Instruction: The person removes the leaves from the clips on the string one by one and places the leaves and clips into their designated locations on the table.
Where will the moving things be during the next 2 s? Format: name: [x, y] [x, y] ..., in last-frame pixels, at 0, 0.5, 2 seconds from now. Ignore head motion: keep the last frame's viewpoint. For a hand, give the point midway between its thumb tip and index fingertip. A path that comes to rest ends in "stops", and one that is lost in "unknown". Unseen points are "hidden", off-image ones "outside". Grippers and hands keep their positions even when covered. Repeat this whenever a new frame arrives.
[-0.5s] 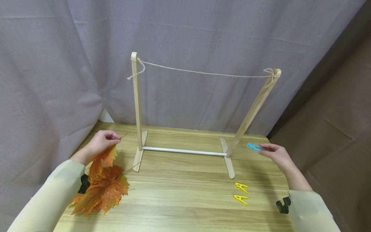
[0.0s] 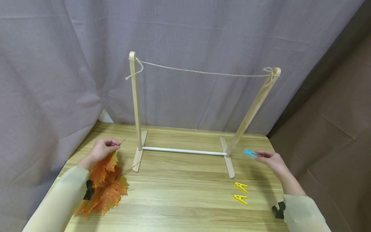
blue plastic clothespin: [250, 153] [244, 165] [245, 180]
left hand: [127, 145] [129, 149] [128, 137]
right hand: [260, 154] [254, 166] [260, 151]

